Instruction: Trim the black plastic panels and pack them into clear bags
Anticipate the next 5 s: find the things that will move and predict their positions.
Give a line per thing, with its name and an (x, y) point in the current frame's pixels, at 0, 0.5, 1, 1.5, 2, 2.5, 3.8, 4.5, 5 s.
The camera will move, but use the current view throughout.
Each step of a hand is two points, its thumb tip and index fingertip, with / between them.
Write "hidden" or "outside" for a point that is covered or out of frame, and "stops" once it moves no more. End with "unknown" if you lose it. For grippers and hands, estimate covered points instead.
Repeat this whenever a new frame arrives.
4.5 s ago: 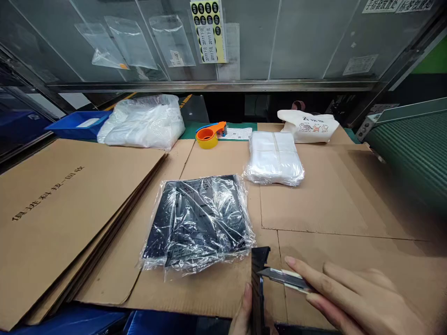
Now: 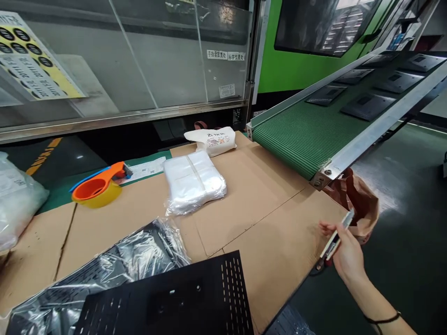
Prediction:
utility knife: (337, 236) (279, 247) stops
black slotted plastic panel: hidden hidden (231, 265) (222, 258) (220, 265) (206, 265) (258, 187) (265, 193) (259, 197)
right hand: (328, 224)/(319, 232) (256, 217)/(258, 217) (252, 228)/(247, 228) (259, 224)/(251, 228) (251, 251)/(242, 243) (243, 258)/(256, 212) (266, 216)/(265, 216) (276, 220)/(272, 218) (272, 224)/(268, 222)

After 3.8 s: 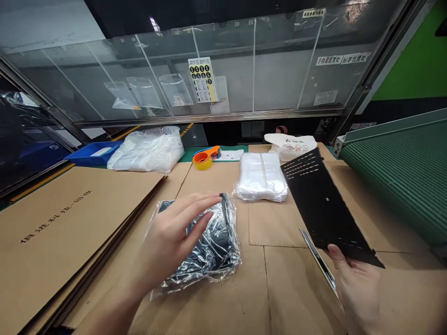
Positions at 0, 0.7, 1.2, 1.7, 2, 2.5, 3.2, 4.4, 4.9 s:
black slotted plastic panel: (327, 209) (334, 221) (324, 221) (298, 220) (293, 214) (278, 213) (290, 219) (299, 231) (290, 222)
clear plastic bag: hidden hidden (263, 176) (261, 175) (261, 175) (262, 175) (258, 174) (289, 190) (291, 221)
left hand: (209, 215)/(221, 202) (242, 184)/(243, 187) (248, 182)/(252, 185) (254, 183)/(254, 185) (255, 187)/(259, 188) (260, 185)/(254, 188) (248, 177)/(246, 174) (297, 225)/(314, 214) (332, 265)/(345, 249)
right hand: (326, 245)/(324, 245) (339, 258)/(332, 254) (331, 257)/(324, 254) (306, 253)/(301, 252) (300, 247)/(296, 247) (288, 239)/(284, 246) (301, 249)/(297, 257) (297, 268)/(296, 268) (304, 247)/(294, 235)

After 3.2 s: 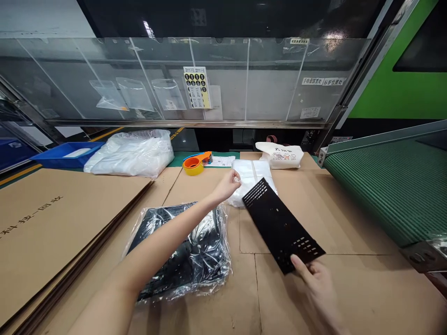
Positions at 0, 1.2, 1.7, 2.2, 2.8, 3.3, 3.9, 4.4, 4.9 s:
black slotted plastic panel: (281, 225) (289, 237) (281, 229) (270, 234) (250, 244) (205, 249) (181, 271) (173, 254) (173, 251)
clear plastic bag: (250, 181) (280, 196) (281, 227) (294, 230) (255, 247) (205, 249) (181, 271) (173, 257) (173, 254)
stack of bagged black panels: (208, 248) (208, 248) (208, 248) (208, 248) (208, 248) (208, 248) (208, 248) (208, 248) (180, 268)
left hand: (240, 183)/(239, 180) (287, 231)/(303, 220) (321, 270)/(332, 253) (281, 281)/(290, 267) (250, 265)/(258, 246) (198, 289)/(196, 260) (169, 328)/(173, 285) (154, 260)/(159, 237) (152, 251)/(152, 227)
right hand: (291, 255)/(288, 264) (288, 275)/(287, 275) (294, 253)/(284, 242) unknown

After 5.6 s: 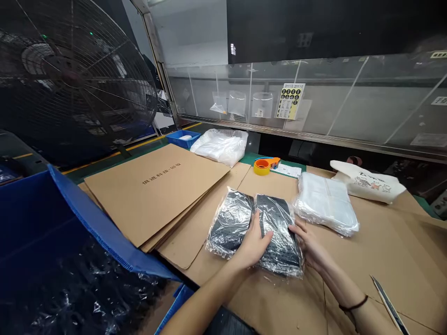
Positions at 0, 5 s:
stack of bagged black panels: (278, 242) (174, 302)
left hand: (271, 231)/(257, 211) (169, 320)/(167, 301)

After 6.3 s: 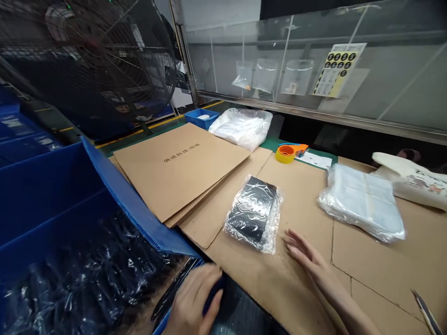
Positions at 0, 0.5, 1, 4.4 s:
stack of bagged black panels: (254, 212) (263, 212) (277, 231) (95, 291)
left hand: (213, 286)/(221, 269) (257, 206)/(251, 201) (278, 245)/(257, 208) (105, 300)/(90, 292)
right hand: (292, 245)/(287, 232) (271, 206)/(269, 205) (294, 246)/(285, 217) unknown

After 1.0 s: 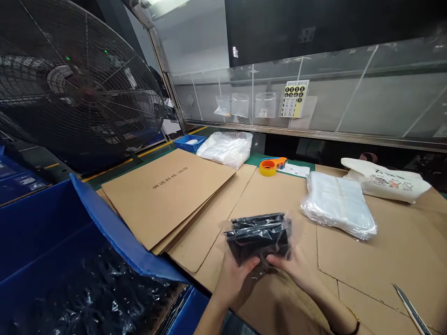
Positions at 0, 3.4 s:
stack of bagged black panels: (257, 242) outside
left hand: (256, 256)/(240, 223) outside

